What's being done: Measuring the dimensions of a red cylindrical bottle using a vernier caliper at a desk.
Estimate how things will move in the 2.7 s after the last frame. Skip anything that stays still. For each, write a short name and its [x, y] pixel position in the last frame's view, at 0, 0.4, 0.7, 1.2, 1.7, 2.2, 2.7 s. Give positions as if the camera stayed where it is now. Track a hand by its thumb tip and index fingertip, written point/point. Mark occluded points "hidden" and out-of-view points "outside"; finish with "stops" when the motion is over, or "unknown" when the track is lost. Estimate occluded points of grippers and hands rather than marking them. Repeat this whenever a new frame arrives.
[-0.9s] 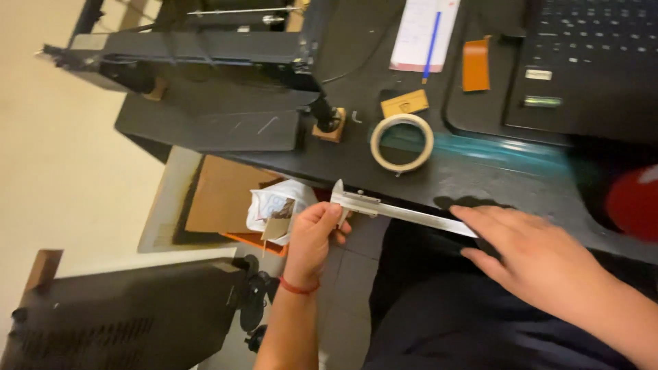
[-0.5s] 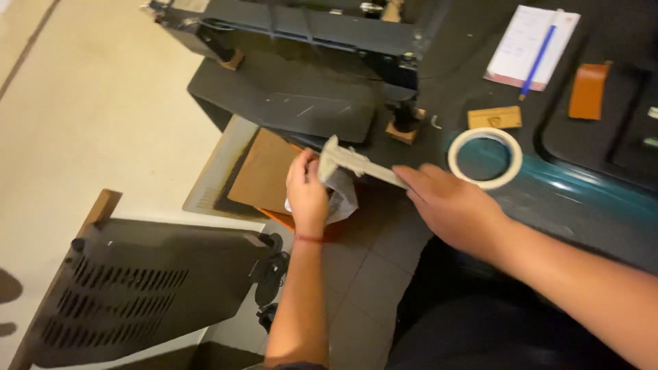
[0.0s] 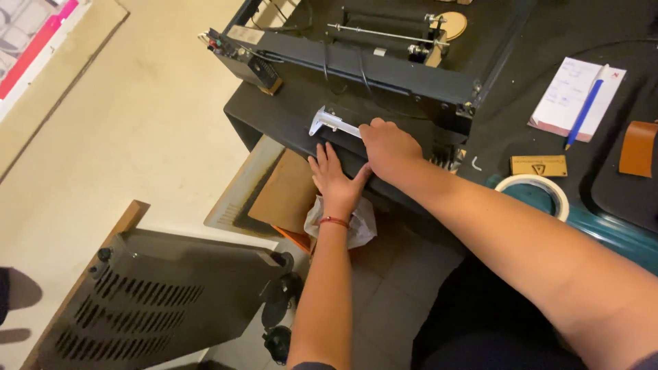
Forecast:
left hand: [373, 165]/[328, 144] [375, 162]/[330, 142] [375, 162]/[331, 143] [370, 160]/[329, 140] [492, 276]/[507, 264] unknown
right hand: [373, 154]/[366, 142] [375, 135]/[374, 134] [377, 138]/[374, 138] [413, 257]/[394, 245] outside outside outside

